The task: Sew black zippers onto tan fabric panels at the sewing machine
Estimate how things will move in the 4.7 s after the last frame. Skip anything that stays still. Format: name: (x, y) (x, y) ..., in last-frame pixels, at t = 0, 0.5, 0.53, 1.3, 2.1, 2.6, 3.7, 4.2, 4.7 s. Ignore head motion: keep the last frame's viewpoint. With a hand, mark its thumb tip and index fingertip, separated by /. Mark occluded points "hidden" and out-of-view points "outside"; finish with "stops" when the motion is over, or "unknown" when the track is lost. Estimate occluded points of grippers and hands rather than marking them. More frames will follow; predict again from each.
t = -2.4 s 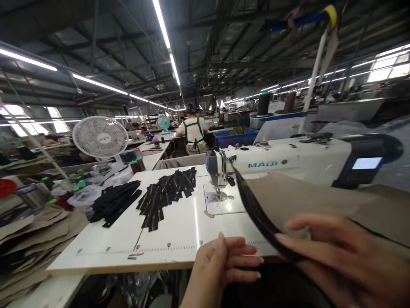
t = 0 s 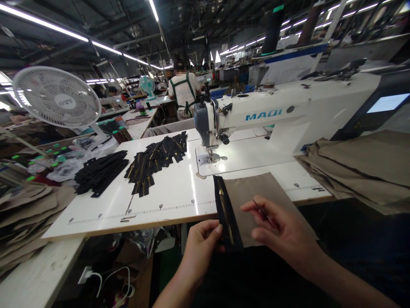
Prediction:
tan fabric panel with black zipper: (253, 201) (261, 204) (261, 205) (259, 221) (258, 229) (254, 239) (243, 247) (243, 249) (245, 212)
metal thread snips: (264, 216) (232, 234) (233, 236) (328, 181) (232, 161) (237, 184) (232, 211) (232, 220) (225, 238)
left hand: (232, 226)/(233, 227) (234, 232)/(234, 234) (233, 232)/(233, 234) (227, 233)/(230, 237) (224, 234)/(225, 236) (228, 235)/(229, 236) (225, 198)/(225, 210) (231, 198)/(229, 208) (226, 189)/(225, 202)
right hand: (245, 224)/(239, 218) (234, 234)/(231, 239) (233, 236)/(232, 241) (279, 177)/(288, 193) (220, 158)/(231, 168) (222, 197)/(235, 199) (237, 214)/(231, 211) (236, 222)/(231, 217) (229, 238)/(226, 234)

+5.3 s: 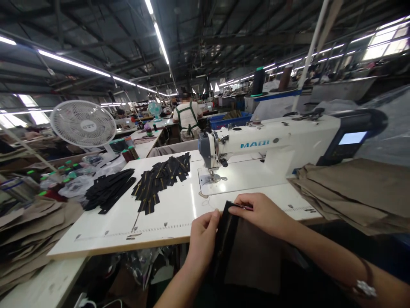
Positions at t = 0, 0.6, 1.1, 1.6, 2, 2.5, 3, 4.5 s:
tan fabric panel with black zipper: (249, 252) (259, 247) (276, 219) (256, 212) (251, 207) (254, 209) (255, 209) (248, 208)
metal thread snips: (243, 206) (247, 199) (257, 184) (223, 187) (229, 190) (229, 190) (228, 190) (234, 197)
loose dark thread: hidden (216, 215) (198, 207) (174, 215) (174, 215) (174, 215) (174, 215) hidden
left hand: (223, 210)/(227, 220) (200, 207)/(208, 215) (165, 202)/(165, 204) (218, 203)/(224, 194) (220, 203)/(222, 194) (217, 191)/(219, 193) (220, 192)/(220, 190) (206, 202)/(213, 200)
right hand: (229, 207)/(236, 215) (233, 203)/(245, 210) (242, 188)/(253, 194) (221, 190)/(225, 190) (231, 189)/(226, 189) (229, 192)/(230, 191) (227, 191)/(228, 190) (232, 192)/(222, 187)

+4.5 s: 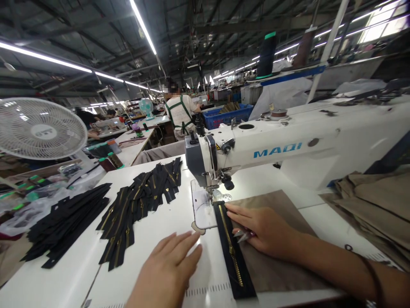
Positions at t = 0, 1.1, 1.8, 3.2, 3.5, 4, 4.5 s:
tan fabric panel with black zipper: (272, 261) (262, 209) (253, 190) stops
metal thread snips: (246, 236) (246, 234) (234, 211) (236, 216) stops
left hand: (202, 256)/(213, 249) (222, 236)/(223, 221) (214, 217)/(217, 208) (217, 219)/(217, 210) (217, 219)/(216, 210) (215, 221)/(217, 211) (218, 216)/(217, 210)
right hand: (242, 228)/(226, 216) (242, 229)/(224, 213) (232, 208)/(226, 210) (229, 212)/(224, 213) stops

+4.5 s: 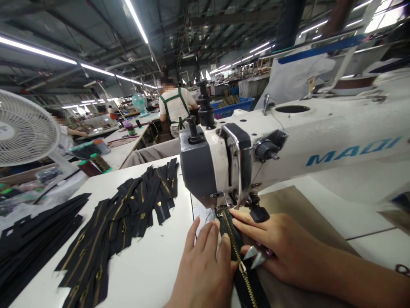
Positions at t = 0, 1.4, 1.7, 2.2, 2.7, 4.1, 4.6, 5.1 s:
tan fabric panel with black zipper: (285, 216) (295, 259) (296, 261) (298, 264) (297, 268) (289, 247) (279, 275) (272, 267)
metal thread snips: (260, 254) hidden hidden hidden hidden outside (282, 230) (259, 210)
left hand: (236, 256)/(230, 240) (233, 255)/(232, 235) (235, 258)/(232, 235) (237, 263)/(233, 239) (236, 263)/(233, 239) (228, 273)/(237, 252) (230, 276)/(237, 254) (232, 276)/(237, 254)

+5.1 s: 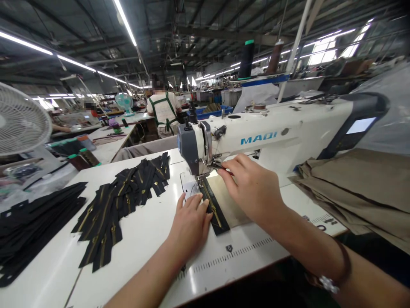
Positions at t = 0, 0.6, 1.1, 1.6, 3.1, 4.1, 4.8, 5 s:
tan fabric panel with black zipper: (229, 205) (227, 202) (226, 203) (222, 206) (259, 186) stops
metal thread snips: (219, 166) (220, 167) (219, 166) (211, 180) (220, 177) hidden (211, 171) (215, 190)
left hand: (207, 213)/(211, 203) (209, 215)/(210, 205) (210, 215)/(210, 205) (209, 216)/(210, 205) (202, 174)/(206, 176) (203, 173)/(205, 177) (202, 170)/(204, 172) (202, 169)/(204, 171)
right hand: (222, 169)/(223, 168) (223, 171)/(227, 169) (219, 171)/(224, 169) (212, 183)/(215, 179) (222, 179)/(214, 183) (220, 181)/(212, 180) (217, 182)/(210, 175) (221, 192)/(215, 178)

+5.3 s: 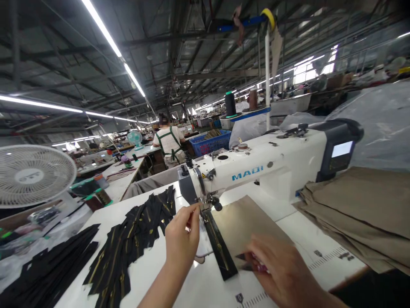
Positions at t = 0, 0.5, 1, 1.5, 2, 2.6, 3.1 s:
tan fabric panel with black zipper: (243, 229) (243, 222) (241, 220) (240, 215) (237, 217) (236, 208) (236, 222)
metal thread snips: (251, 262) (226, 248) (232, 248) (227, 241) (228, 248) (229, 223) (234, 261)
left hand: (197, 213)/(202, 211) (215, 251)/(218, 238) (217, 249)/(219, 238) (214, 246)/(217, 231) (210, 244)/(216, 232) (215, 249)/(214, 238) (219, 249)/(223, 252)
right hand: (252, 252)/(249, 264) (232, 241)/(217, 236) (237, 243)/(218, 234) (231, 238)/(216, 232) (230, 245)/(217, 237) (220, 229)/(227, 237) (235, 253)/(220, 250)

